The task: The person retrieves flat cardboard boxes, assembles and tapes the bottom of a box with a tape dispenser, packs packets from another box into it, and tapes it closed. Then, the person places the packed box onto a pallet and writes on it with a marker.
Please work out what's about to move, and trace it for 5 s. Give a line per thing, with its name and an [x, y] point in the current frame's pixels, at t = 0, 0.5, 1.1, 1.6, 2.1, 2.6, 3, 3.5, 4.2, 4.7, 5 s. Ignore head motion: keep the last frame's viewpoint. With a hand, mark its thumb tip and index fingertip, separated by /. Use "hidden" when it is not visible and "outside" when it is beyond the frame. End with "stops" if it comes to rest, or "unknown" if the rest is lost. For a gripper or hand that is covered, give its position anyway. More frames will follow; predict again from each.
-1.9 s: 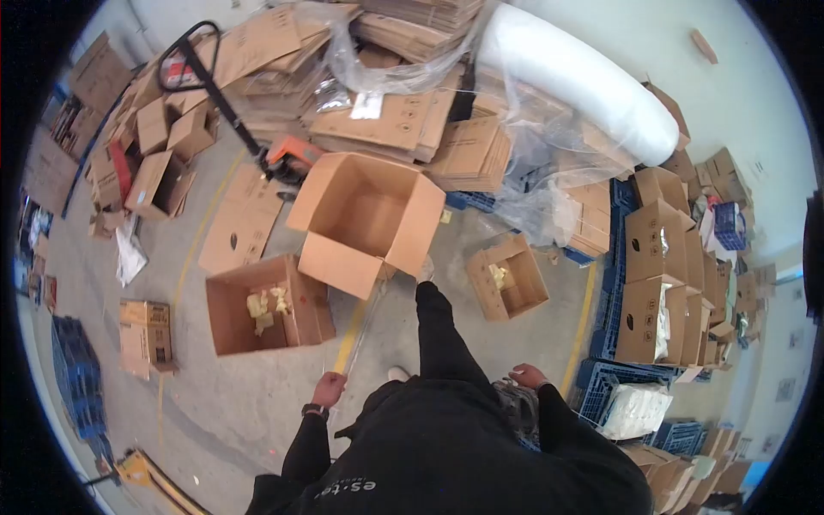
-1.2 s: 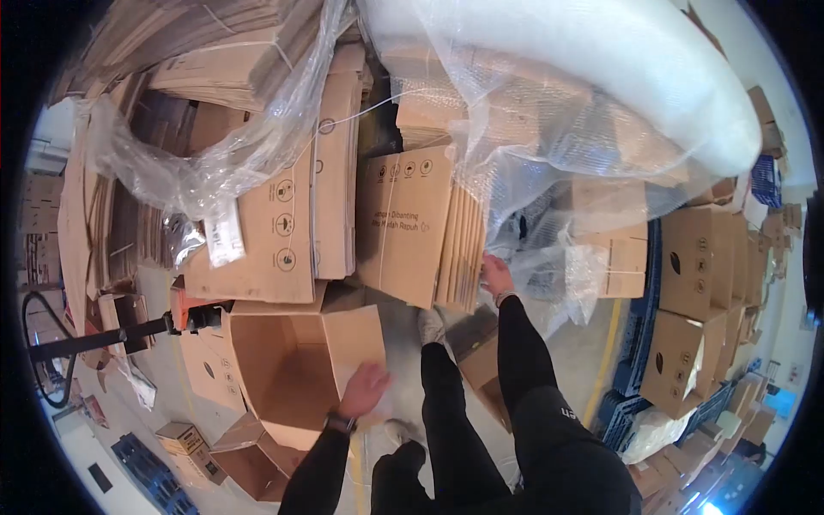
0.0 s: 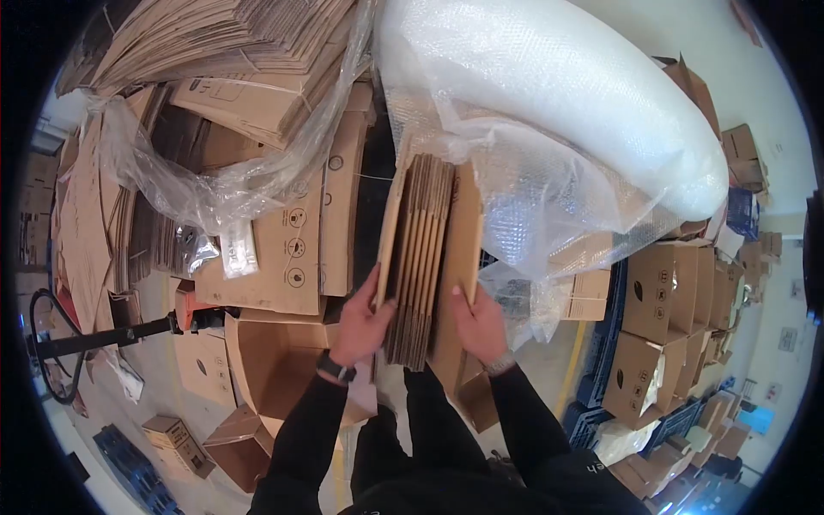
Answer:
bundle of flat cardboard boxes: [425, 264] [412, 266] [405, 288] [361, 371] hidden hidden hidden hidden outside hidden hidden
left hand: [391, 301]/[376, 262] [387, 285]/[375, 255] [411, 299]/[392, 269] [410, 295]/[405, 270] [492, 395]/[479, 336] [433, 345]/[490, 302] unknown
right hand: [459, 287]/[460, 281] [447, 288]/[449, 278] [424, 281]/[453, 270] [459, 267]/[487, 246] unknown

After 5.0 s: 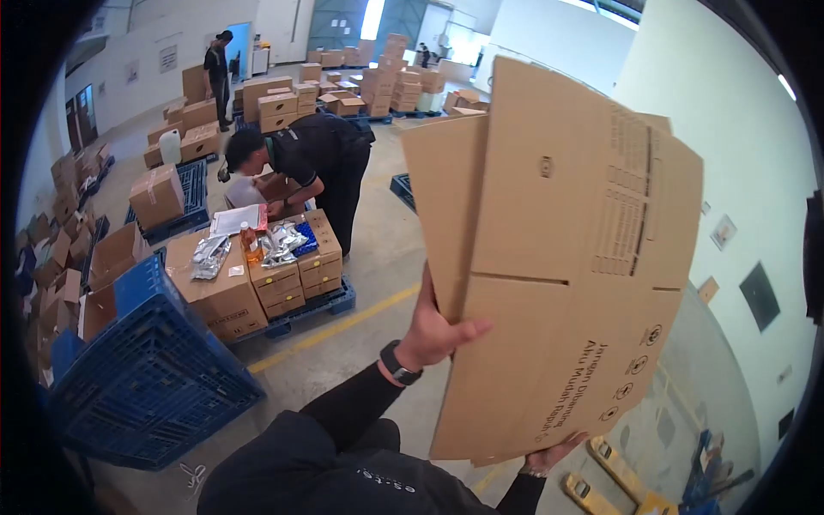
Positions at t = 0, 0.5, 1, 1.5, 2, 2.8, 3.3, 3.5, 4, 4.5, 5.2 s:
bundle of flat cardboard boxes: [560, 270] [543, 175] [464, 112] [407, 71] [386, 66] [415, 96] [438, 94] [447, 91] [467, 94] [489, 102] [522, 112]
left hand: [487, 317]/[459, 253] [498, 195]/[493, 157] [450, 113]/[431, 103] [381, 83]/[374, 81] [359, 79]/[358, 79] [401, 91]/[403, 95] [427, 90]/[429, 94] [438, 87]/[440, 90] [459, 91]/[460, 94] [486, 99]/[486, 102] [517, 111]/[519, 113]
right hand: [589, 432]/[578, 404] [592, 283]/[578, 268] [517, 176]/[507, 174] [459, 111]/[450, 109] [408, 89]/[405, 90] [426, 101]/[424, 104] [450, 97]/[448, 100] [458, 94]/[456, 97] [476, 96]/[474, 99] [494, 102]/[493, 105] [530, 111]/[529, 113]

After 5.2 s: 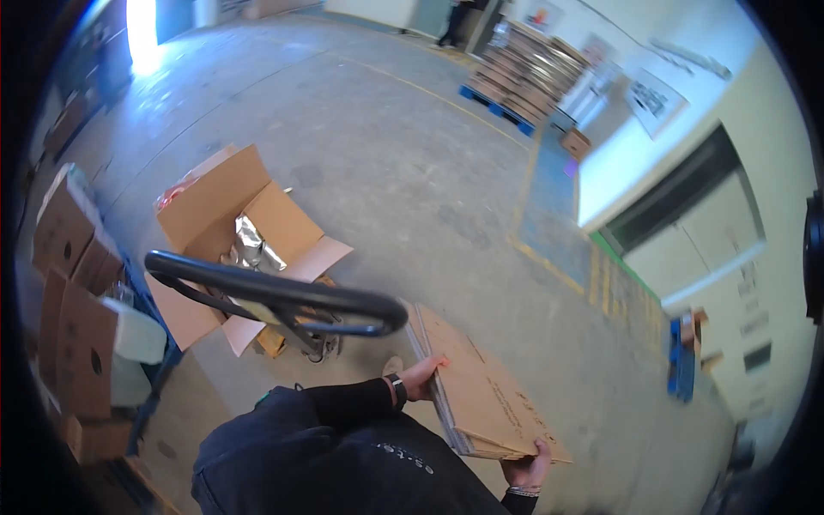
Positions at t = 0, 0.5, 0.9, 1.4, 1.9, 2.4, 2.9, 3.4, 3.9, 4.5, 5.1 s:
bundle of flat cardboard boxes: [479, 389] [469, 226] [443, 170] [363, 114] [278, 102] [228, 127] [241, 104] [214, 133] [214, 193] [208, 181] [206, 179]
brown cardboard box: hidden hidden hidden hidden hidden hidden hidden hidden hidden [191, 151] [177, 119]
left hand: [448, 361]/[457, 372] [427, 232]/[435, 241] [435, 176]/[438, 181] [362, 112]/[363, 118] [292, 92]/[289, 98] [237, 112]/[236, 121] [246, 93]/[245, 98] [232, 112]/[232, 110] [223, 159]/[223, 161] [205, 135]/[200, 143] [206, 108]/[196, 116]
right hand: [539, 439]/[524, 423] [523, 219]/[510, 221] [488, 145]/[478, 150] [411, 83]/[402, 88] [315, 56]/[309, 64] [256, 75]/[251, 83] [255, 58]/[253, 65] [201, 96]/[200, 99] [197, 155]/[185, 164] [197, 145]/[189, 154] [171, 100]/[167, 111]

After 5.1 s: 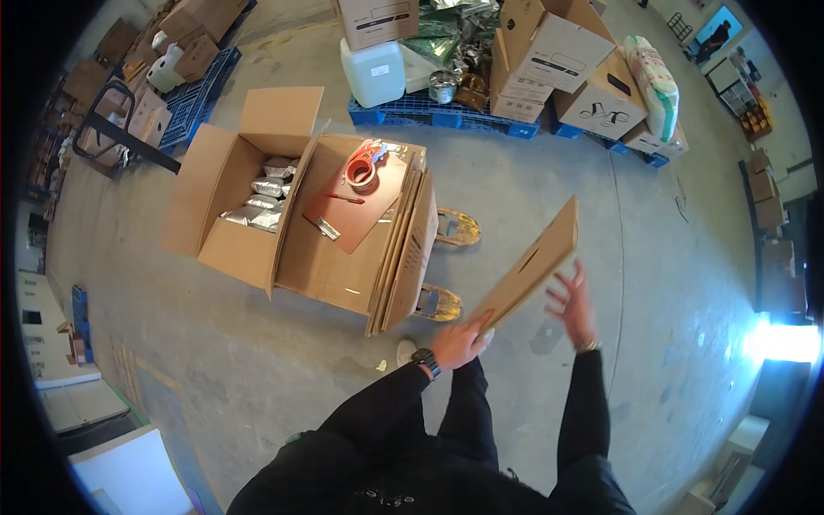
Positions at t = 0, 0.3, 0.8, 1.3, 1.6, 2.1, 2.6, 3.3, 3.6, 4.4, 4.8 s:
brown cardboard box: [525, 268] [501, 308] [504, 326] [507, 324] [521, 319] [513, 323] [512, 324] [500, 318] stops
left hand: [486, 338]/[489, 308] [504, 319]/[496, 301] [500, 329]/[495, 310] [501, 326]/[500, 309] [475, 348]/[476, 328] [483, 342]/[477, 328] [513, 324]/[530, 295] [493, 328]/[509, 304] [515, 323]/[501, 298] [507, 319]/[509, 293] [501, 329]/[498, 314]
right hand: [574, 276]/[577, 264] [479, 345]/[493, 328] [497, 348]/[504, 336] [512, 346]/[518, 335] [559, 313]/[564, 308] [498, 347]/[505, 353] [502, 335]/[505, 335] [505, 328]/[516, 319] [507, 331]/[517, 321] [490, 339]/[508, 323] [491, 343]/[509, 326]

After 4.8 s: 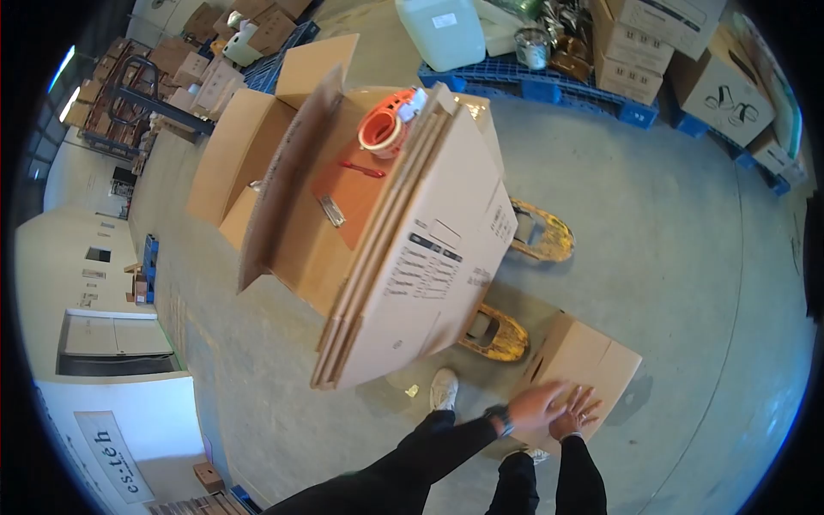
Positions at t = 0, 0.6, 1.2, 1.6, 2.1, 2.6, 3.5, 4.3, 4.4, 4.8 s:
orange tape dispenser: [389, 126] [394, 123] [379, 89] [612, 373] [610, 377] [610, 377] [674, 359] [623, 315] [629, 315] [616, 366]
left hand: [563, 407]/[567, 381] [384, 123]/[370, 110] [350, 126]/[356, 92] [603, 361]/[612, 350] [599, 344]/[586, 320] [604, 351]/[593, 328] [604, 350]/[593, 328] [603, 349]/[591, 327] [605, 349]/[591, 327] [596, 338]/[596, 326]

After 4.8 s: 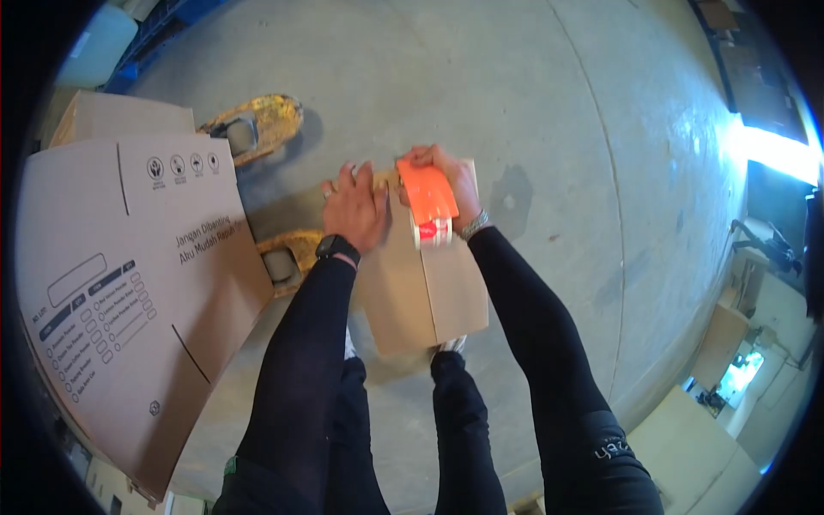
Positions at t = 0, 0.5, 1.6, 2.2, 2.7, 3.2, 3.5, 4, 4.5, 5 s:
brown cardboard box: [422, 261] [423, 260] [422, 256] [417, 251] [424, 249] [437, 261] [422, 254] [506, 368] outside hidden
orange tape dispenser: [429, 200] [454, 380] [427, 130] [395, 122] [430, 343] [439, 360] [436, 357] [554, 434] outside hidden
left hand: [381, 183]/[371, 168] [375, 177]/[364, 169] [363, 177]/[354, 173] [364, 178]/[355, 175] [365, 176]/[355, 174] [399, 184]/[393, 156] [450, 177]/[408, 190] outside/[378, 365] unknown
right hand: [407, 183]/[413, 168] [450, 359]/[444, 354] [395, 138]/[390, 128] [372, 136]/[378, 137] [423, 329]/[422, 317] [436, 349]/[434, 340] [440, 327]/[430, 321] [533, 426]/[534, 416] outside unknown

